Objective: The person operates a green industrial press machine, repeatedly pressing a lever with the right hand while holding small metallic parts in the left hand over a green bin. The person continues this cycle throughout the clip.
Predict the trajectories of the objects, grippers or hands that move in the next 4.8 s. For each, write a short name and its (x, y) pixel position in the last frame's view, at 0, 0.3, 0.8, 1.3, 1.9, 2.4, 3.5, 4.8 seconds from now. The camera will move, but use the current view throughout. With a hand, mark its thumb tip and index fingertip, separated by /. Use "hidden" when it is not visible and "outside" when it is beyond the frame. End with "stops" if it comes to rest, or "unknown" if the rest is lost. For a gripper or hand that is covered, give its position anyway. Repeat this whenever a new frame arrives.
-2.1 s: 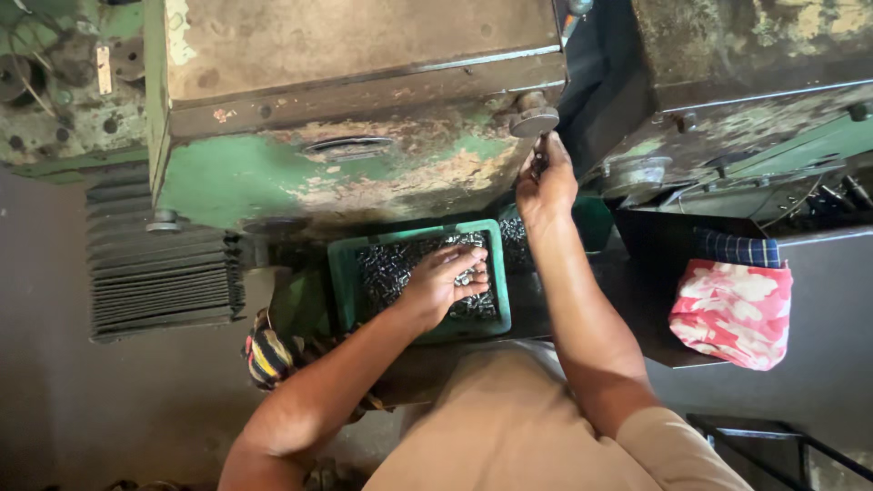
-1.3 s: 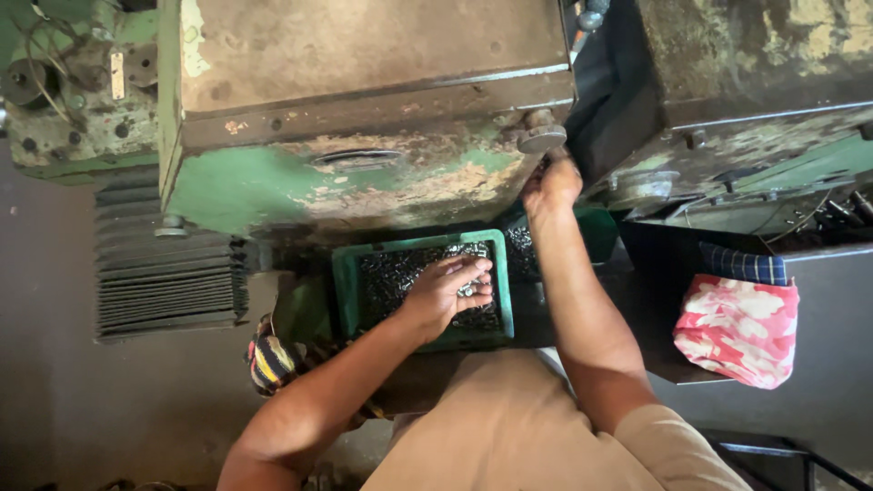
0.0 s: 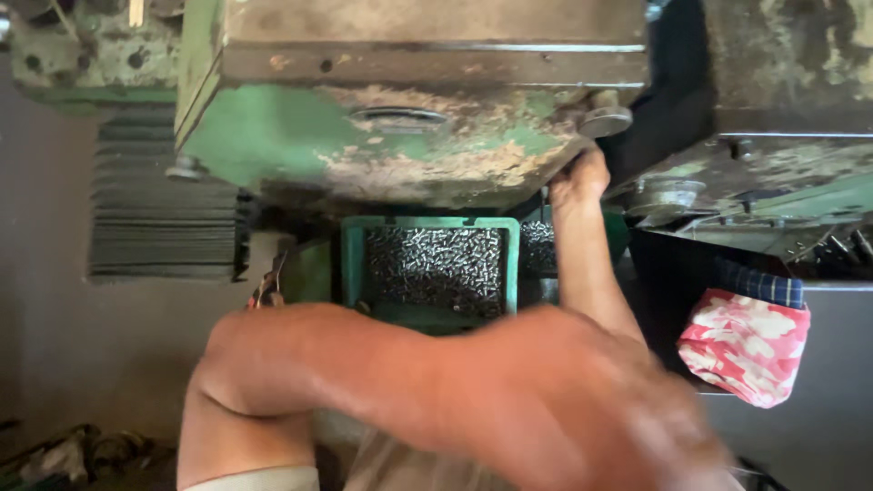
left hand: (626, 476)/(677, 443) outside (545, 389)/(501, 352) (463, 252)/(471, 257) (474, 269)/(486, 264) stops
right hand: (583, 135)/(575, 124) (583, 130)/(575, 125) (589, 131)/(585, 122) (598, 138)/(589, 128) (597, 128)/(594, 122) (590, 138)/(584, 125) (588, 126)/(583, 120) (587, 143)/(580, 129)

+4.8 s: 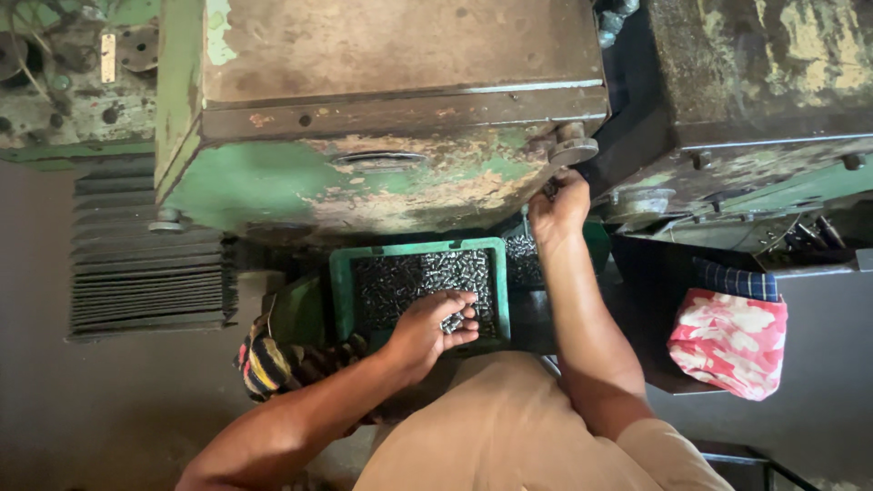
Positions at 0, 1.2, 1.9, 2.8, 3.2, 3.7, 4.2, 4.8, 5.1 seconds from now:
right hand: (560, 167)/(552, 154) (570, 152)/(563, 142) (565, 149)/(558, 142) (561, 153)/(557, 144) (565, 152)/(558, 143) (568, 171)/(562, 158) (572, 163)/(564, 156) (564, 151)/(560, 144) (562, 152)/(555, 142)

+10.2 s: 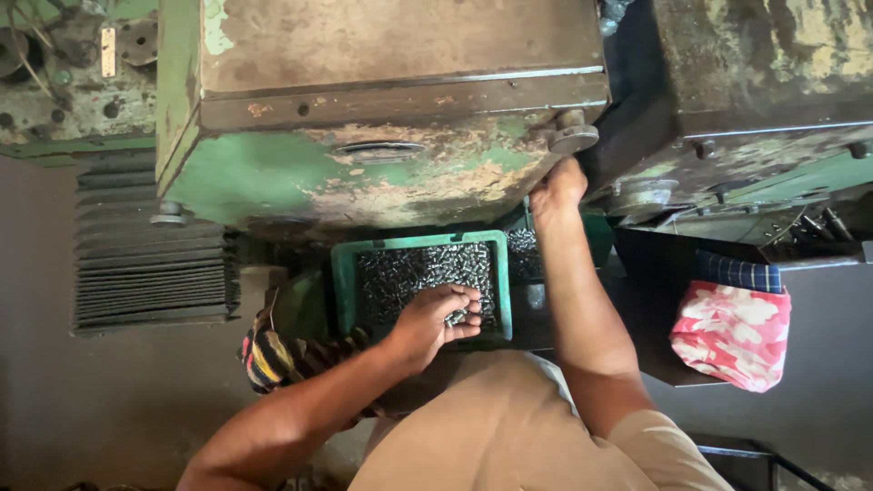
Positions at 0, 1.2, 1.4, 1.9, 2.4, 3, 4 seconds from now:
handful of small metal pins: (454, 316) (446, 302) stops
handful of small metal pins: hidden (545, 186) (544, 188) (551, 171) (550, 169) hidden hidden
left hand: (462, 300)/(474, 299) (454, 281)/(464, 282) (455, 288)/(465, 289) (450, 287)/(458, 289) (449, 286)/(458, 285) (447, 284)/(456, 284) (451, 291)/(462, 286)
right hand: (557, 145)/(554, 137) (548, 172)/(547, 158) (549, 175)/(551, 156) (567, 150)/(562, 148) (565, 149)/(563, 136) (563, 151)/(560, 138) (564, 142)/(561, 136)

